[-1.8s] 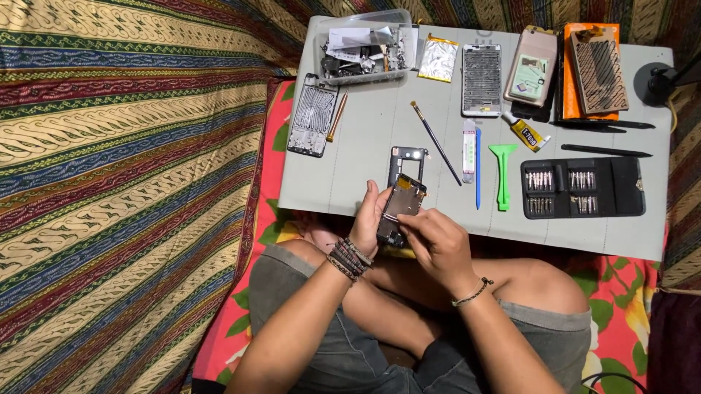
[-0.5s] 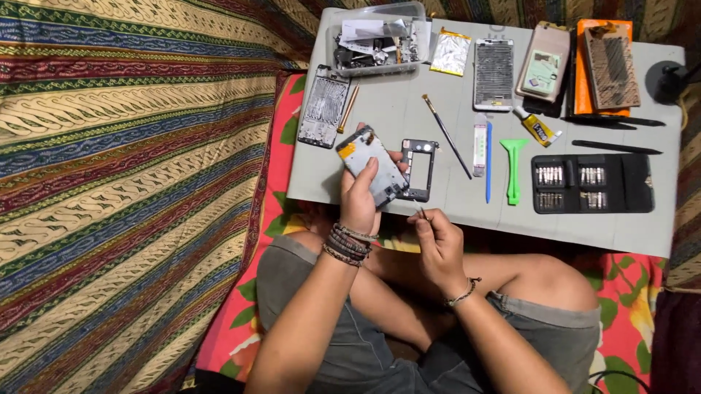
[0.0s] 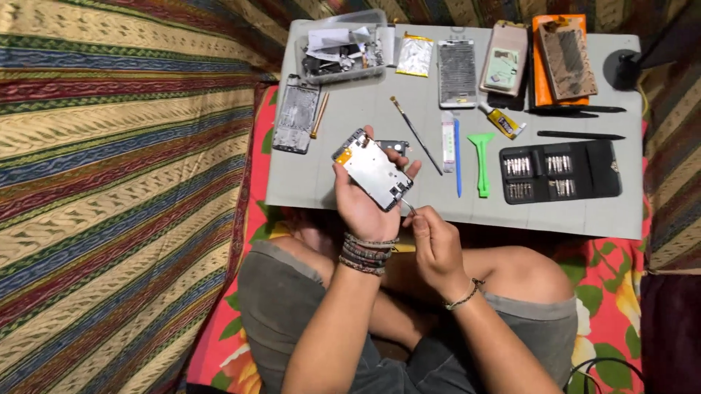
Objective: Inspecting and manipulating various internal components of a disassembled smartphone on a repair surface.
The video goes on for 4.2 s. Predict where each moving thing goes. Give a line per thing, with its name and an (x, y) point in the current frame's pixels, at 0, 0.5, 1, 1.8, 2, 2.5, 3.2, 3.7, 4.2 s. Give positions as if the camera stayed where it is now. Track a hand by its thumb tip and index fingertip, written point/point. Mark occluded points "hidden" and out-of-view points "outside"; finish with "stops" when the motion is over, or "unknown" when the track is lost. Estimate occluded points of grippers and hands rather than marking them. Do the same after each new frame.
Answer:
phone screen assembly with orange flex cable: (373, 169) (382, 173) (401, 181) (379, 183) (378, 184) (399, 196) (421, 206) (434, 214) (402, 200)
curved metal tweezers: (410, 208) (437, 216) (454, 204) (439, 203) (438, 205) (469, 212) (467, 215) (468, 214) (464, 209)
left hand: (329, 160)/(375, 143) (381, 162)/(386, 139) (406, 187)/(397, 161) (393, 194)/(375, 175) (393, 198)/(374, 177) (411, 212)/(394, 193) (432, 223)/(426, 214) (439, 220)/(443, 210) (416, 211)/(402, 195)
right hand: (420, 215)/(403, 225) (426, 218)/(425, 223) (441, 206)/(434, 215) (444, 210)/(440, 191) (442, 210)/(438, 196) (443, 214)/(439, 212) (443, 217)/(444, 218) (446, 218)/(445, 217) (441, 217)/(440, 219)

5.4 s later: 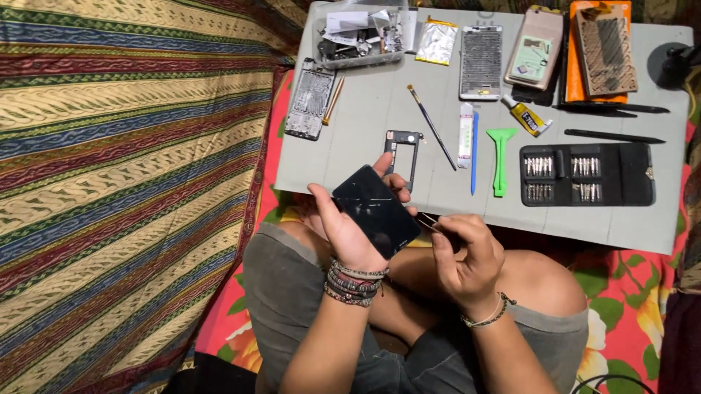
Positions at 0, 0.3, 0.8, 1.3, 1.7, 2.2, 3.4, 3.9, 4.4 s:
phone screen assembly with orange flex cable: (376, 211) (380, 212) (346, 162) (322, 169) (343, 176) (347, 177) (337, 173) stops
curved metal tweezers: (432, 223) (432, 221) (446, 190) (434, 186) (435, 189) (433, 190) (423, 191) stops
left hand: (308, 186)/(388, 156) (321, 180)/(396, 160) (345, 150)/(359, 140) (334, 148)/(321, 151) (347, 160)/(328, 140) (343, 163)/(342, 159) (328, 164)/(336, 148) stops
right hand: (436, 232)/(441, 220) (435, 228)/(437, 213) (447, 196)/(445, 183) (437, 190)/(445, 183) (435, 189)/(438, 181) (431, 189)/(433, 184) (422, 188)/(417, 186) stops

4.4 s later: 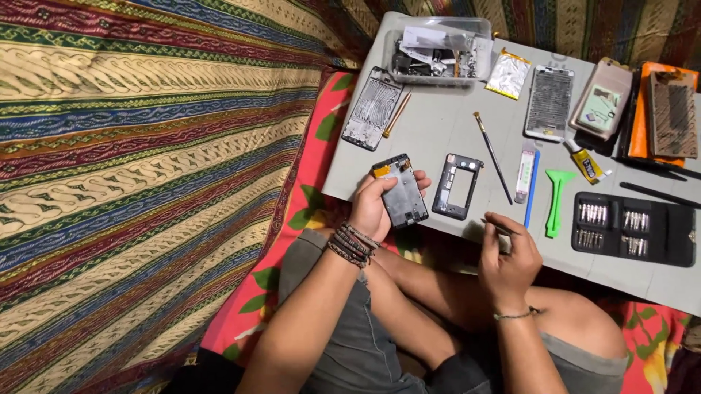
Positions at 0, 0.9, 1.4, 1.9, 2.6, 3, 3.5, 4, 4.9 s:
phone screen assembly with orange flex cable: (400, 190) (398, 191) (422, 193) (490, 213) (504, 229) (501, 229) (497, 230) (499, 232) (472, 224)
curved metal tweezers: (493, 225) (498, 227) (550, 236) (638, 260) (686, 262) (682, 260) (667, 256) (653, 258) (635, 253)
left hand: (392, 177)/(402, 165) (392, 181)/(399, 165) (401, 170)/(425, 160) (466, 182)/(507, 178) (481, 202)/(519, 198) (478, 203)/(516, 197) (474, 204)/(513, 198) (476, 205)/(513, 201) (455, 200)/(485, 192)
right hand: (491, 222)/(488, 217) (484, 222)/(488, 217) (530, 227)/(518, 215) (538, 247)/(547, 232) (556, 249)/(555, 241) (557, 249)/(555, 243) (552, 249)/(550, 241) (544, 249)/(545, 241) (561, 230)/(544, 229)

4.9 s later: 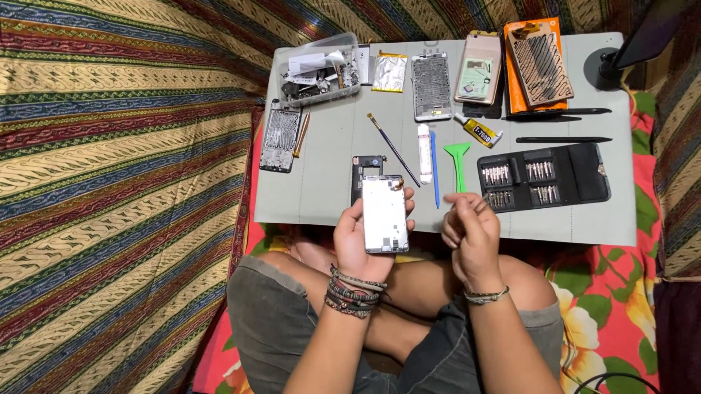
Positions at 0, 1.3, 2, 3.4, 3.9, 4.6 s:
phone screen assembly with orange flex cable: (384, 213) (326, 193) (322, 190) (325, 176) (327, 185) (321, 185)
black phone midframe with circuit board: (366, 170) (366, 170) (366, 170) (357, 178) stops
curved metal tweezers: (473, 208) (405, 206) (402, 155) stops
tiny black phone component: hidden hidden hidden (382, 155) (382, 155) (392, 171)
left hand: (360, 196)/(390, 181) (300, 176)/(326, 173) (319, 180)/(320, 175) (329, 185)/(315, 165) (333, 188)/(309, 171) (331, 177)/(320, 167)
right hand: (463, 198)/(452, 200) (402, 217)/(399, 199) (407, 167)/(405, 160) (367, 208)/(370, 193) (387, 181)/(388, 167) (394, 176)/(396, 174)

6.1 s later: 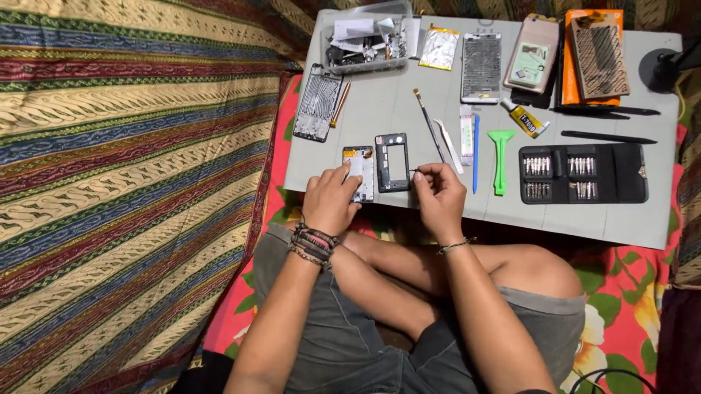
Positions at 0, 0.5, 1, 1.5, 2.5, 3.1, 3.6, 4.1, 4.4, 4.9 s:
phone screen assembly with orange flex cable: (358, 174) (350, 162) (347, 156) stops
black phone midframe with circuit board: (392, 162) (392, 162) (392, 162) (392, 162) (395, 176) (411, 197) (492, 250) (445, 227) (447, 225) (432, 236)
tiny black phone component: (415, 172) (430, 166) (431, 166) (428, 168) (429, 168) (454, 166) (531, 192) (508, 212) (482, 210) hidden
left hand: (356, 208)/(360, 178) (314, 148)/(320, 139) (350, 165)/(352, 155) (350, 183)/(358, 182) (396, 206)/(396, 193) (381, 177)/(384, 179) (441, 290)/(453, 266) (398, 339)/(405, 307) (441, 282)/(442, 242) (437, 226)/(438, 200)
right hand: (419, 174)/(420, 172) (436, 171)/(436, 169) (436, 172)/(436, 170) (433, 172)/(434, 170) (434, 171)/(435, 170) (460, 168)/(461, 167) (554, 212)/(562, 204) (495, 247)/(509, 242) (471, 257)/(485, 254) (451, 233)/(458, 224)

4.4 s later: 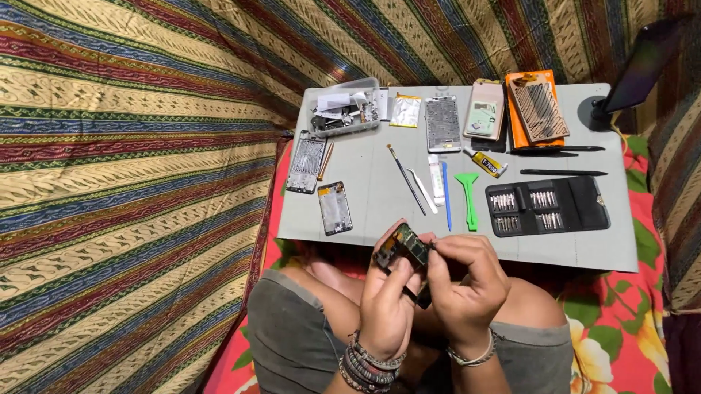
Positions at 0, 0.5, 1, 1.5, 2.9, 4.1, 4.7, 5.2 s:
black phone midframe with circuit board: (403, 260) (391, 272) (390, 278) (394, 289) (404, 270) (408, 273) (400, 279) (411, 292)
left hand: (405, 313)/(405, 277) (398, 263)/(399, 241) (395, 266)/(404, 246) (379, 272)/(384, 247) (400, 278)/(402, 254) (403, 268)/(402, 249) (400, 266)/(390, 246) (404, 266)/(397, 244)
right hand: (428, 288)/(437, 284) (404, 267)/(407, 258) (403, 270)/(406, 253) (411, 271)/(411, 263) (411, 273)/(417, 269) (419, 274)/(435, 257) (420, 272)/(422, 243) (433, 268)/(423, 240)

